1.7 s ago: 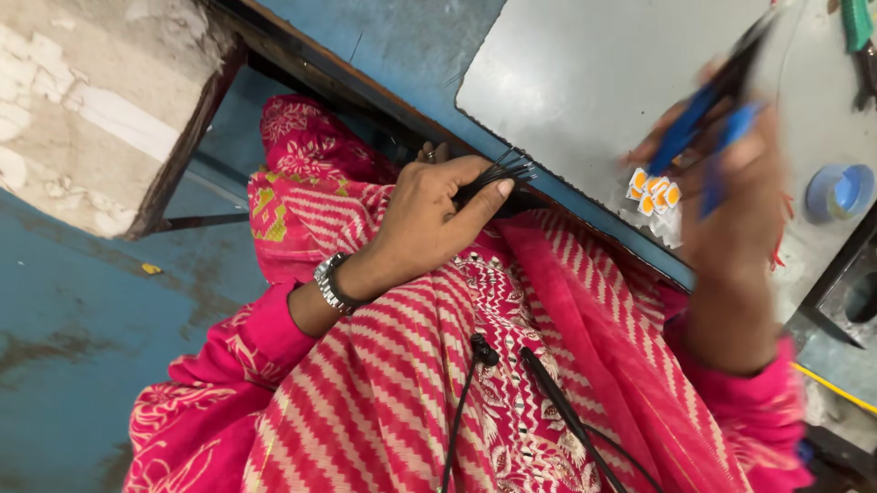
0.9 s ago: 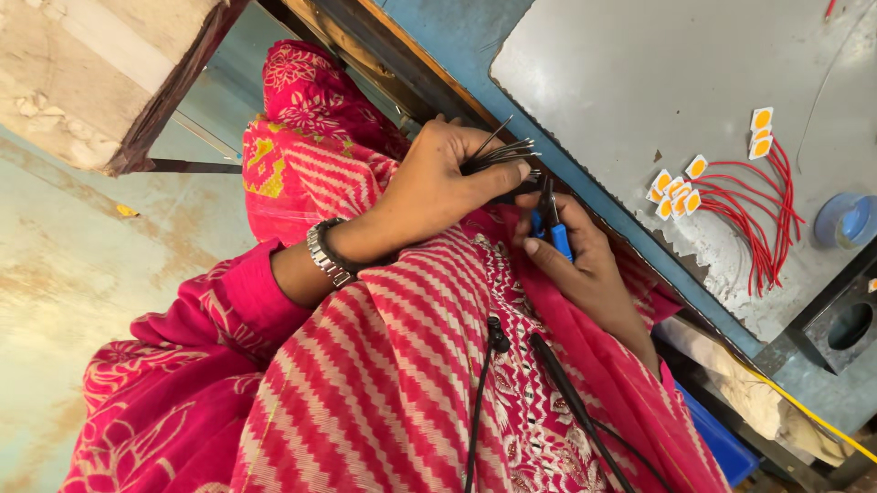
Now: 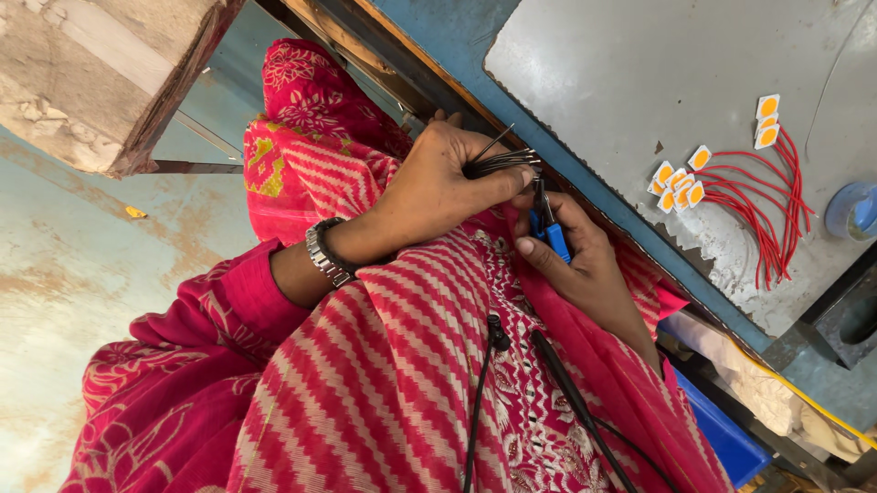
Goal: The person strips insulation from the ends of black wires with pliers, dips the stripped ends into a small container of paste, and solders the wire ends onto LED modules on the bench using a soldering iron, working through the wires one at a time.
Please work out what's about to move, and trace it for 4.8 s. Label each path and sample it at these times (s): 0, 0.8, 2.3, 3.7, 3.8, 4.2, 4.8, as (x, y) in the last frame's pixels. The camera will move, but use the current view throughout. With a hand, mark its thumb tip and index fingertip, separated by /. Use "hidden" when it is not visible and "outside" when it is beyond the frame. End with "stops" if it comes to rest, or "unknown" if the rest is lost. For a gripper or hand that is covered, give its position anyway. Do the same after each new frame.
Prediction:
small bunch of black wires: (493, 163) (495, 163) (493, 164) (443, 161) (452, 164) (441, 103) (478, 148)
blue-handled pliers: (547, 223) (555, 218) (543, 217) (519, 220) (521, 225) (531, 223) (533, 208)
left hand: (523, 178)/(522, 186) (522, 171)/(527, 162) (523, 171)/(526, 177) (464, 169)/(463, 153) (470, 173)/(465, 155) (440, 122)/(444, 108) (498, 157)/(499, 164)
right hand: (518, 243)/(518, 204) (532, 237)/(526, 199) (519, 232)/(516, 191) (490, 235)/(492, 213) (493, 240)/(495, 216) (504, 235)/(503, 212) (508, 222)/(505, 196)

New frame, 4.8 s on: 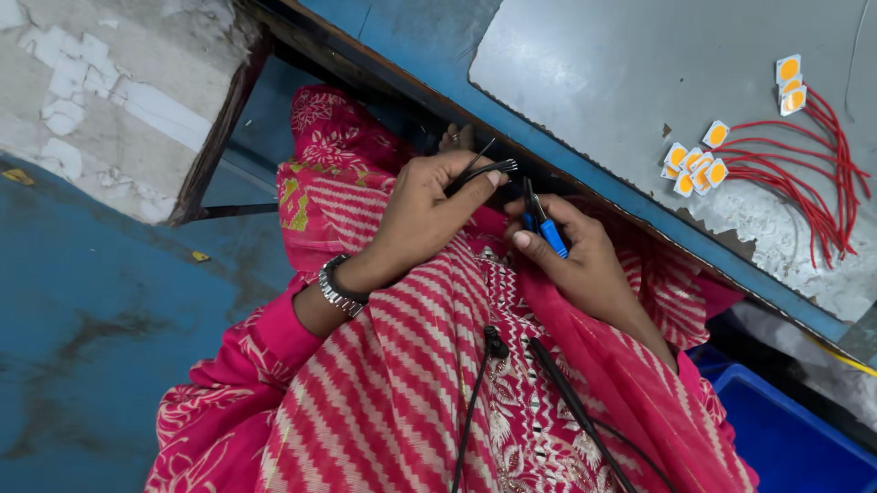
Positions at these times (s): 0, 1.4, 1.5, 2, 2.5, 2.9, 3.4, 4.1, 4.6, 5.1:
small bunch of black wires: (476, 173) (476, 181) (476, 181) (478, 181) (479, 182) (480, 185) (479, 186) (469, 190) (413, 186) (391, 190)
blue-handled pliers: (541, 222) (536, 218) (536, 219) (543, 219) (539, 221) (541, 220) (541, 222) (537, 223) (486, 208) (462, 208)
left hand: (495, 179)/(498, 184) (489, 187)/(497, 177) (490, 187)/(499, 176) (492, 185)/(498, 168) (495, 186)/(503, 172) (497, 189)/(505, 184) (501, 191)/(508, 190) (493, 194)/(501, 193) (434, 187)/(443, 187) (408, 191)/(418, 191)
right hand: (517, 238)/(513, 213) (515, 236)/(504, 199) (514, 237)/(504, 200) (523, 236)/(513, 199) (518, 239)/(508, 200) (520, 241)/(510, 202) (520, 242)/(512, 213) (515, 243)/(508, 221) (467, 226)/(464, 221) (440, 226)/(438, 223)

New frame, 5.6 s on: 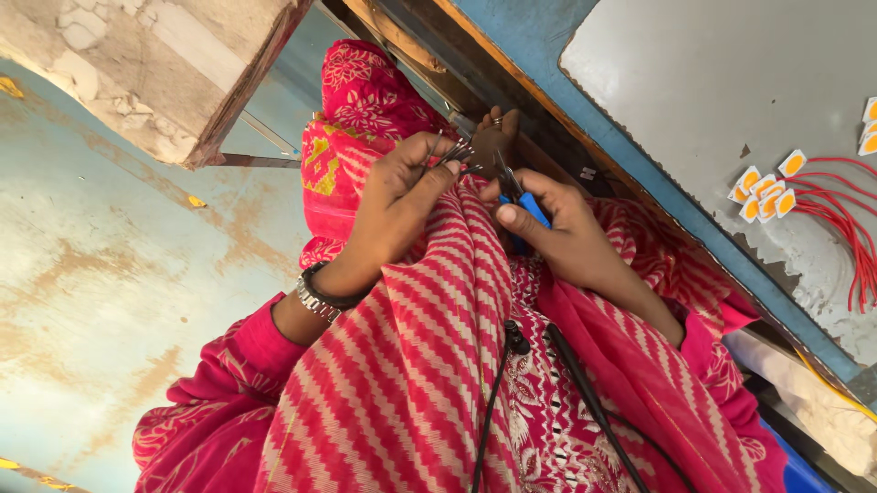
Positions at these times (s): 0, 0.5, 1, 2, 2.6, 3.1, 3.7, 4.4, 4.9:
small bunch of black wires: (444, 156) (464, 155) (469, 177) (467, 184) (466, 187) (466, 187) (458, 190) (407, 170) (429, 172)
blue-handled pliers: (518, 200) (534, 207) (537, 216) (538, 218) (538, 219) (537, 218) (530, 220) (498, 189) (536, 208)
left hand: (451, 167)/(462, 161) (467, 164)/(472, 166) (485, 181)/(483, 177) (485, 189)/(486, 174) (482, 194)/(484, 181) (480, 194)/(481, 180) (470, 196)/(472, 186) (425, 173)/(428, 168) (445, 177)/(447, 174)
right hand: (498, 212)/(487, 201) (513, 219)/(502, 207) (515, 234)/(504, 210) (516, 243)/(506, 209) (514, 244)/(506, 214) (513, 239)/(507, 218) (507, 239)/(498, 222) (477, 205)/(470, 192) (522, 222)/(501, 206)

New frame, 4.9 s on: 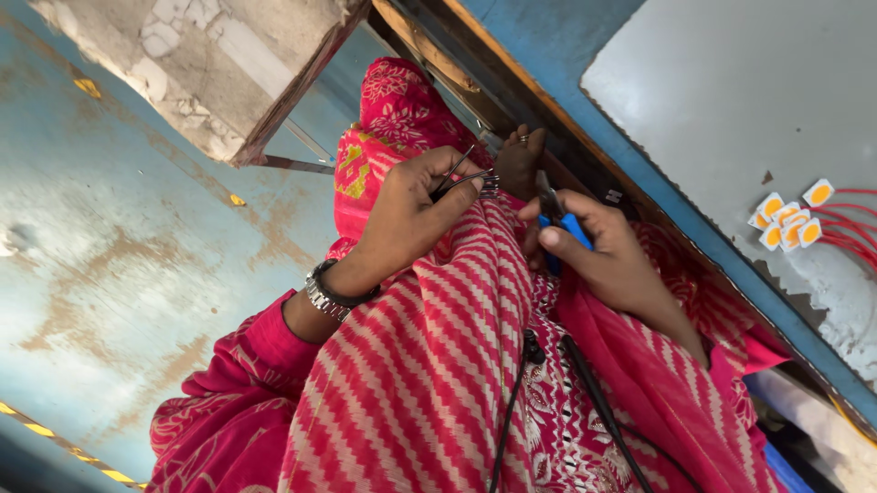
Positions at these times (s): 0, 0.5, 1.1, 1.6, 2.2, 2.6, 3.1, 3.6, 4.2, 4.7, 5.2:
small bunch of black wires: (459, 181) (491, 179) (509, 109) (546, 125) (701, 219) (811, 285) (681, 224) (671, 218) (684, 221) (685, 245) (658, 230)
blue-handled pliers: (559, 219) outside outside stops
left hand: (474, 185)/(476, 183) (503, 184)/(499, 186) (507, 105)/(514, 109) (528, 128)/(541, 138) outside (786, 307)/(816, 277) (650, 242)/(644, 247) (643, 238)/(638, 249) (655, 238)/(671, 226) (673, 255)/(667, 244) (652, 238)/(658, 234)
right hand: (545, 232)/(526, 217) outside (693, 253)/(824, 202) (757, 249)/(845, 218) outside (824, 299)/(787, 259) (692, 233)/(697, 190) (671, 230)/(707, 182) (691, 228)/(714, 185) (720, 245)/(731, 223) unknown

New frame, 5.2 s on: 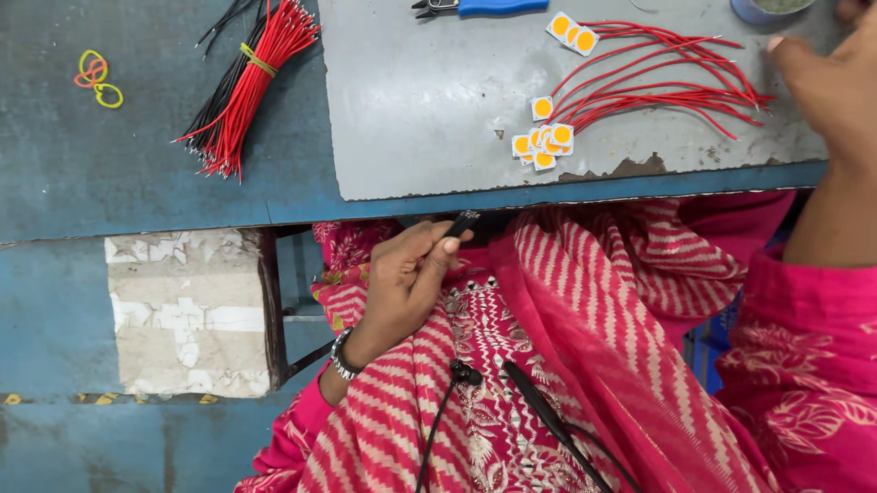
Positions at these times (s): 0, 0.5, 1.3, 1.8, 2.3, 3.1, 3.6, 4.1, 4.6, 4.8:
small bunch of black wires: (456, 229) (464, 221) (561, 265) (555, 264) (558, 255) (535, 246) (531, 250) (525, 245) stops
small blue paste container: (771, 8) (756, 10) (670, 252) (682, 254) (676, 241) (660, 238) (648, 243) (633, 241) stops
left hand: (453, 238)/(465, 227) (460, 233)/(470, 223) (554, 267)/(545, 272) (548, 262)/(536, 279) (554, 256)/(541, 270) (538, 249)/(523, 264) (543, 250)/(523, 258) (538, 246)/(518, 252) stops

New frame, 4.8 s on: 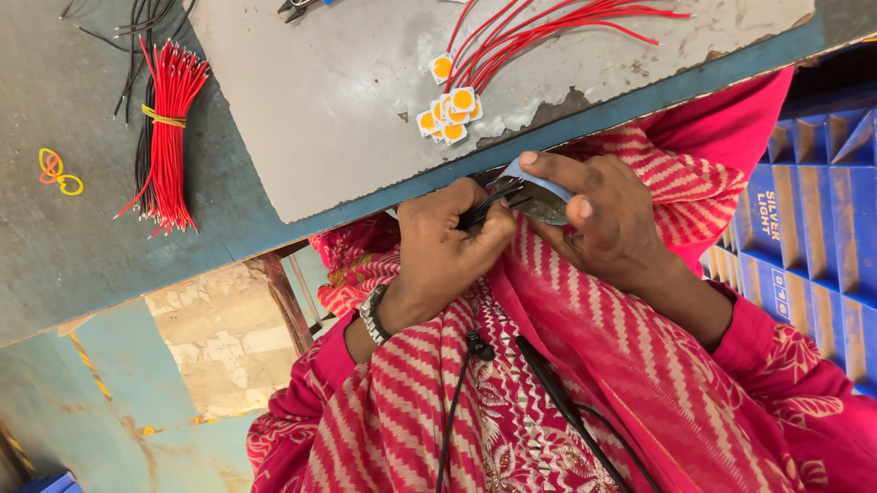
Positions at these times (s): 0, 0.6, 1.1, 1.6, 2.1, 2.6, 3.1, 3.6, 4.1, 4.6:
small bunch of black wires: (486, 204) (483, 202) (482, 200) (479, 195) (474, 193) (470, 194) (459, 194) (467, 190) (475, 182) (463, 181)
small blue paste container: (537, 192) (534, 198) (542, 189) (550, 179) (541, 181) (522, 192) (527, 181) (555, 156) (545, 159) (530, 154)
left hand: (501, 202)/(482, 214) (498, 200)/(477, 211) (494, 200)/(476, 210) (493, 196)/(472, 210) (493, 191)/(469, 205) (492, 194)/(464, 207) (484, 190)/(461, 204) (475, 197)/(463, 207) (461, 189)/(463, 198) (450, 184)/(454, 192)
right hand: (525, 206)/(581, 199) (518, 210)/(590, 216) (526, 201)/(614, 205) (533, 191)/(633, 168) (523, 196)/(614, 162) (510, 201)/(587, 182) (514, 197)/(595, 159) (540, 175)/(653, 127) (529, 173)/(634, 130) (520, 171)/(607, 118)

